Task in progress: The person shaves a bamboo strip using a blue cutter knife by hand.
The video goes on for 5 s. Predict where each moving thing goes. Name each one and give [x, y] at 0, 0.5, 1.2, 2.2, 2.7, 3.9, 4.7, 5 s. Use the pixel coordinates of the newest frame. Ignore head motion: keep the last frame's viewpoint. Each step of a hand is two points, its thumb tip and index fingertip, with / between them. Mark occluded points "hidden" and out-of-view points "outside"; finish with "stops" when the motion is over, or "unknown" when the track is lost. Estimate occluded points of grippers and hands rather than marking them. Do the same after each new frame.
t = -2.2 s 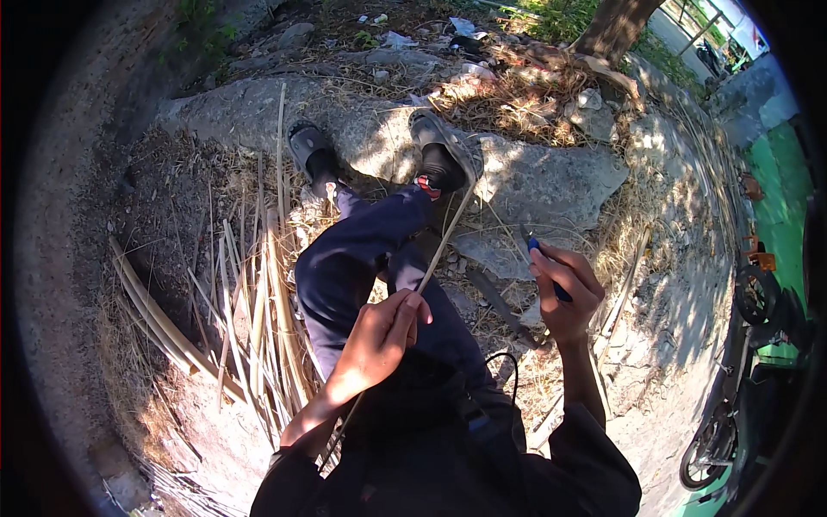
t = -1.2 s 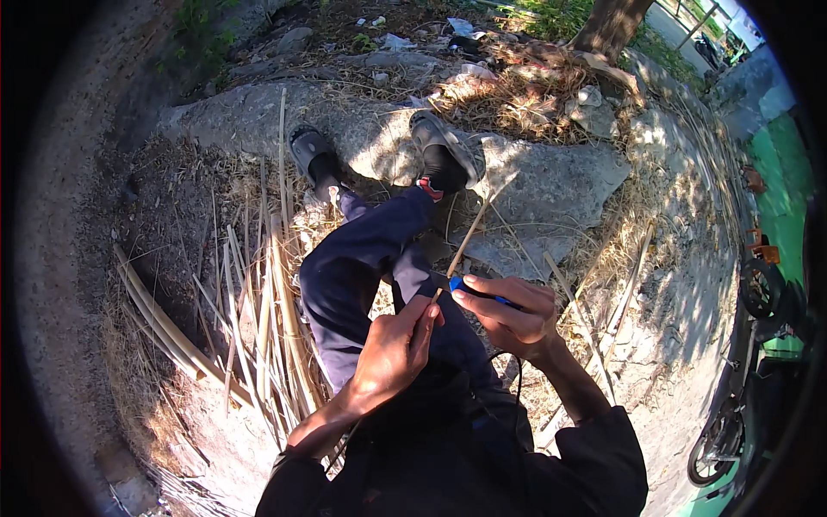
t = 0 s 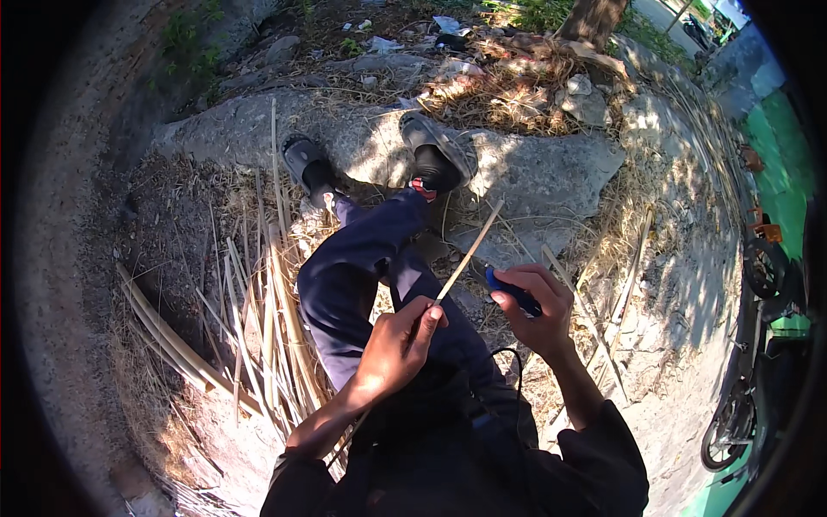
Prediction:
thin bamboo strip: [450, 283] [456, 279] [445, 296] [431, 289] [457, 276] [423, 293] [456, 280] [452, 278]
blue cutter knife: [507, 288] [471, 307] [548, 244] [554, 241] [476, 301] [514, 274] [473, 306] [469, 301]
left hand: [437, 309]/[437, 324] [441, 311]/[442, 330] [433, 323]/[436, 345] [424, 318]/[422, 326] [436, 326]/[432, 316] [408, 325]/[409, 319] [430, 330]/[431, 323] [426, 330]/[426, 327]
right hand: [495, 292]/[500, 274] [470, 319]/[467, 297] [536, 250]/[541, 236] [545, 246]/[548, 237] [468, 308]/[469, 291] [509, 279]/[514, 267] [467, 315]/[467, 298] [464, 310]/[464, 295]

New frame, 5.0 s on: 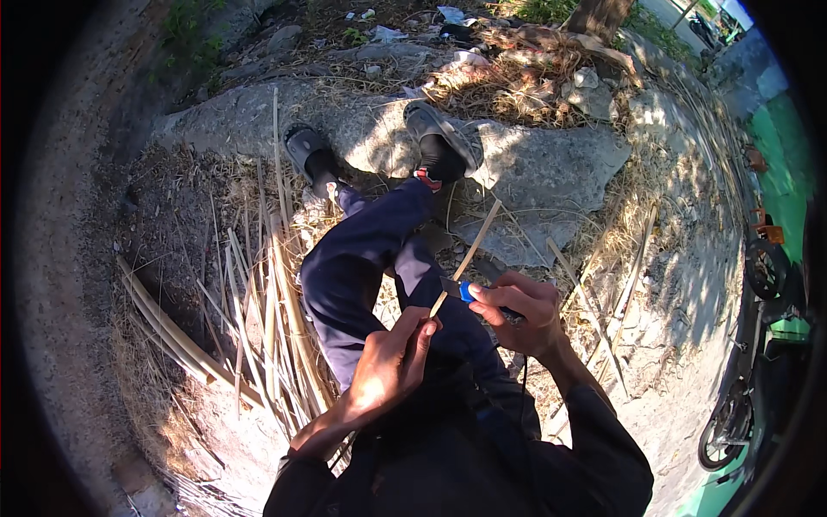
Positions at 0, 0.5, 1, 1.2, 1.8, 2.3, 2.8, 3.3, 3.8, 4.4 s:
thin bamboo strip: [460, 271] [457, 267] [420, 270] [406, 266] [266, 280] [338, 123] [355, 88] [347, 99] [374, 89] [493, 26]
blue cutter knife: [478, 296] [475, 289] [554, 219] [531, 247] [516, 257] [508, 270] [478, 273] [473, 297] [502, 273] [535, 233]
left hand: [434, 325]/[433, 322] [427, 323]/[431, 321] [404, 300]/[402, 296] [398, 287]/[389, 281] [410, 272]/[427, 259] [424, 224]/[433, 194] [434, 269]/[432, 230] [426, 281]/[417, 268] [430, 263]/[415, 233] [365, 248]/[349, 233]
right hand: [472, 304]/[473, 289] [471, 296]/[470, 283] [556, 225]/[560, 215] [519, 249]/[529, 235] [496, 261]/[507, 238] [493, 265]/[467, 277] [470, 275]/[439, 295] [451, 302]/[430, 313] [480, 283]/[472, 289] [515, 234]/[508, 244]

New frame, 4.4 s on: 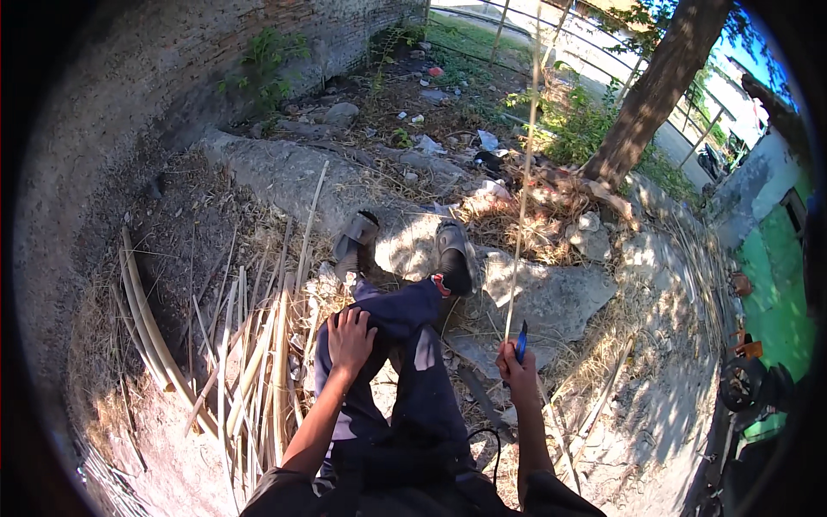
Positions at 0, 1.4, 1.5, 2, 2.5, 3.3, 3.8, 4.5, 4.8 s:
thin bamboo strip: [526, 178] [344, 149] [343, 145] [369, 114] [386, 94] [400, 83] [431, 82] [450, 91] [447, 90]
blue cutter knife: [521, 345] [462, 362] [460, 361] [453, 356] [435, 357] stops
left hand: [375, 331]/[365, 314] [361, 298]/[377, 312] [360, 301]/[376, 316] [364, 308]/[381, 330] [363, 311]/[382, 335] [365, 313]/[378, 337] [369, 314]/[374, 336] stops
right hand: [505, 344]/[497, 351] [452, 362]/[444, 364] [450, 362]/[442, 365] [446, 363]/[431, 365] [433, 367]/[417, 367] stops

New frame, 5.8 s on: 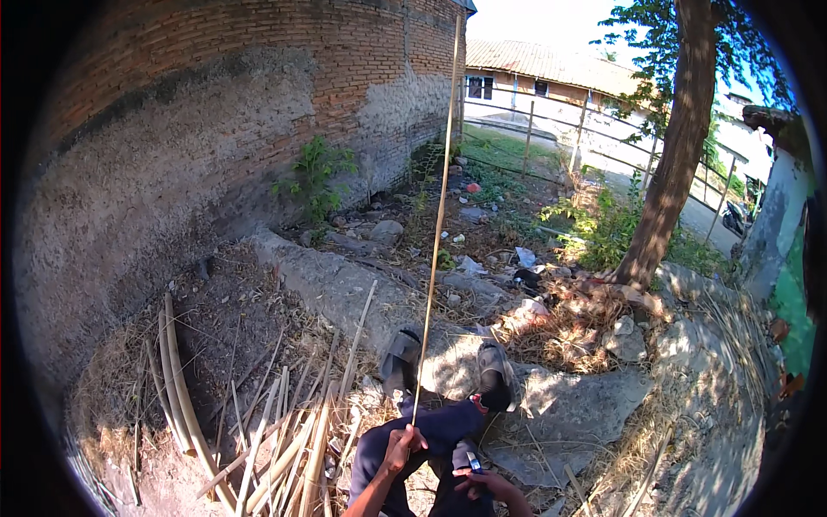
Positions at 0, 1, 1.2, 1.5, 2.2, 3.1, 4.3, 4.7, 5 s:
thin bamboo strip: [441, 217] [574, 329] [569, 334] [561, 338] [529, 349] [508, 376] [502, 391] [486, 386] [494, 394]
blue cutter knife: hidden [550, 391] [547, 398] [543, 400] [529, 404] [525, 407] [511, 418] [531, 410] [512, 414]
left hand: [407, 424]/[424, 446] [441, 445]/[439, 465] [433, 457]/[429, 471] [419, 470]/[417, 471] [426, 487]/[432, 480] [447, 473]/[464, 472] [435, 489]/[426, 513] [424, 493]/outside [438, 486]/[441, 500]

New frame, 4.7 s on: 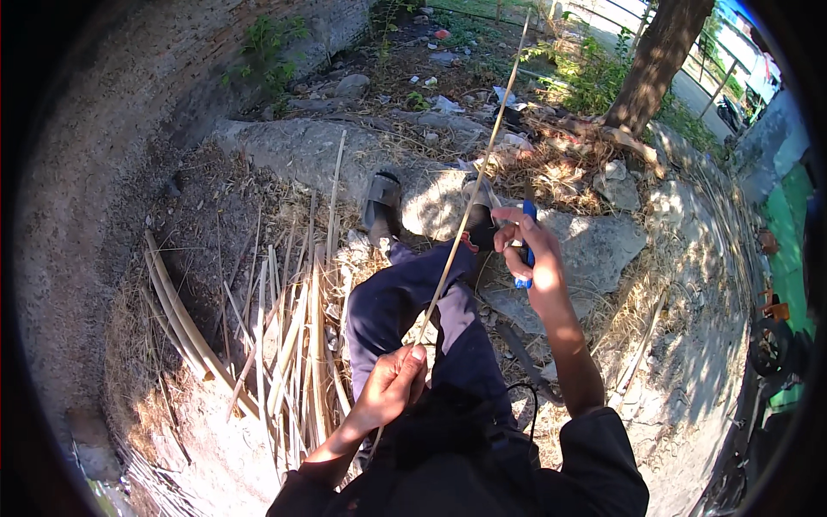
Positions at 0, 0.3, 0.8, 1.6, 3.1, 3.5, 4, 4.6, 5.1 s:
thin bamboo strip: [470, 207] [481, 214] [486, 219] [475, 220] [490, 234] [489, 236] [494, 236] [489, 239] [477, 247]
blue cutter knife: [527, 235] [506, 239] [508, 243] [459, 305] [506, 268] [504, 274] [507, 274] [516, 270] [458, 324]
left hand: [417, 350]/[418, 383] [430, 339]/[437, 357] [423, 330]/[448, 332] [428, 332]/[436, 335] [429, 334]/[444, 347] [432, 334]/[453, 350] [436, 335]/[450, 342] [436, 347]/[435, 365] [413, 336]/[410, 377]
right hand: [530, 216]/[500, 216] [472, 248]/[461, 241] [474, 252]/[467, 246] [447, 314]/[462, 295] [461, 287]/[456, 269] [463, 289]/[453, 273] [465, 290]/[456, 272] [478, 279]/[473, 262] [444, 337]/[454, 312]

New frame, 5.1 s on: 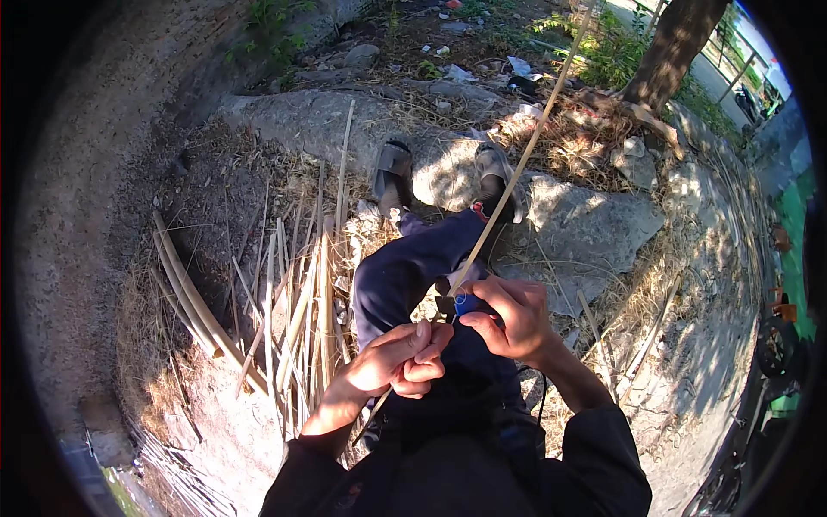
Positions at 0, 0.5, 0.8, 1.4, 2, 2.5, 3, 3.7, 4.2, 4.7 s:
thin bamboo strip: [492, 221] [480, 219] [490, 221] [503, 221] [492, 221] [486, 242] [489, 241] [486, 245] [494, 251] [498, 247]
blue cutter knife: [469, 305] [464, 299] [499, 258] [571, 167] [543, 201] [541, 222] [540, 250] [494, 282] [506, 294] [507, 293]
left hand: [420, 318]/[416, 361] [420, 319]/[410, 360] [424, 331]/[412, 367] [409, 350]/[393, 381] [414, 335]/[411, 354] [446, 288]/[440, 273] [443, 295]/[441, 290] [446, 300]/[442, 288] [450, 303]/[448, 296] [448, 305]/[443, 310]
right hand: [454, 319]/[465, 291] [451, 312]/[465, 284] [482, 265]/[495, 245] [564, 162]/[558, 161] [515, 190]/[509, 186] [502, 226]/[503, 222] [524, 261]/[521, 238] [483, 301]/[497, 281] [489, 305]/[488, 297] [493, 301]/[491, 295]

